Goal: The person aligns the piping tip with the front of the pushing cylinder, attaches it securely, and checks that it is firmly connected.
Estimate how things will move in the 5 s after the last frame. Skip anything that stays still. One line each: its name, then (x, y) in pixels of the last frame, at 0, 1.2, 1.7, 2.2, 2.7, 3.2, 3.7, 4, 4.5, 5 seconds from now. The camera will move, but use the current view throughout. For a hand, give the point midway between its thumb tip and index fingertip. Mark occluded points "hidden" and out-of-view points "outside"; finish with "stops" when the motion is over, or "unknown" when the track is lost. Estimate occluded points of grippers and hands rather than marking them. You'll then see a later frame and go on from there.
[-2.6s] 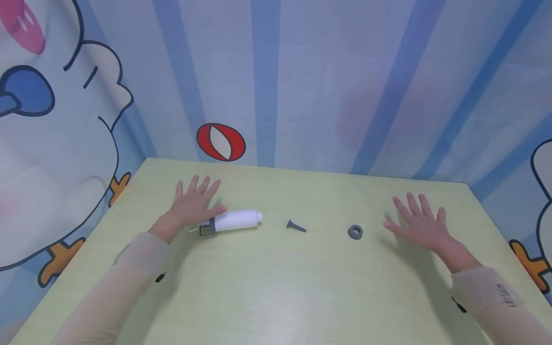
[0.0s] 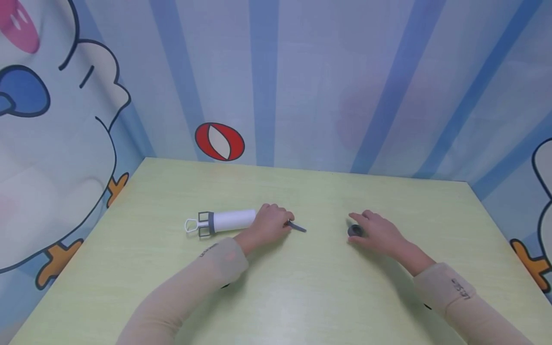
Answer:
narrow gray piping tip: (296, 227) (298, 218) (301, 218) (306, 219) (312, 222) (315, 223) (322, 226) (325, 227) (324, 229) (322, 233)
gray coupler ring: (355, 231) (352, 227) (341, 222) (333, 221) (325, 222) (320, 225) (316, 225) (316, 225) (314, 227) (311, 232)
left hand: (289, 222) (291, 212) (295, 213) (299, 214) (304, 217) (308, 218) (309, 218) (309, 220) (306, 223) (304, 226)
right hand: (343, 223) (342, 223) (334, 220) (327, 219) (319, 220) (314, 221) (311, 222) (312, 222) (308, 224) (305, 228)

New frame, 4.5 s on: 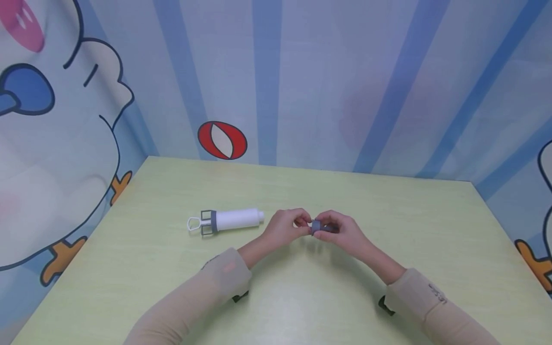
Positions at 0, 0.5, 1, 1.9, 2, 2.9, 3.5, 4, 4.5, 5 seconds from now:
white icing syringe cylinder with plunger: (229, 220) (229, 220) (229, 220) (229, 220) (229, 219) (232, 221) (242, 225) (250, 228) stops
narrow gray piping tip: (327, 228) (324, 232) (325, 232) (326, 232) (327, 232) (326, 231) (317, 230) (307, 230) (304, 231) (302, 231)
gray coupler ring: (317, 226) (314, 231) (315, 232) (316, 231) (316, 231) (316, 231) (307, 230) (298, 230) (293, 230) (291, 232)
left hand: (308, 222) (306, 225) (293, 219) (260, 214) (258, 214) (257, 218) (267, 223) (274, 227) stops
right hand: (311, 223) (308, 227) (308, 228) (309, 228) (309, 228) (309, 228) (301, 226) (293, 227) (288, 228) (288, 228)

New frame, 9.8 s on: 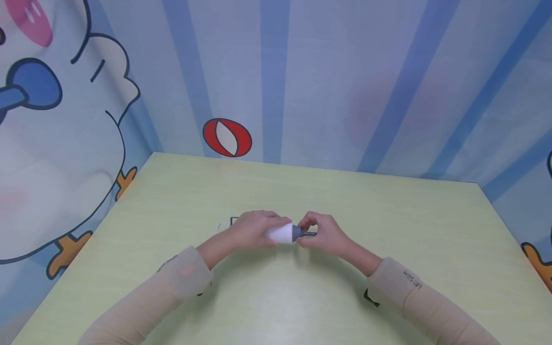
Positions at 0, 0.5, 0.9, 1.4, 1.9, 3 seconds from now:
white icing syringe cylinder with plunger: (259, 231) (260, 228) (260, 231) (256, 206) stops
narrow gray piping tip: (308, 234) (308, 233) (307, 235) (299, 208) stops
gray coupler ring: (297, 233) (296, 231) (296, 234) (290, 207) stops
left hand: (284, 231) (283, 228) (282, 229) (278, 207) (277, 204) (273, 202)
right hand: (297, 229) (295, 227) (292, 230) (287, 206) (285, 206) (291, 203)

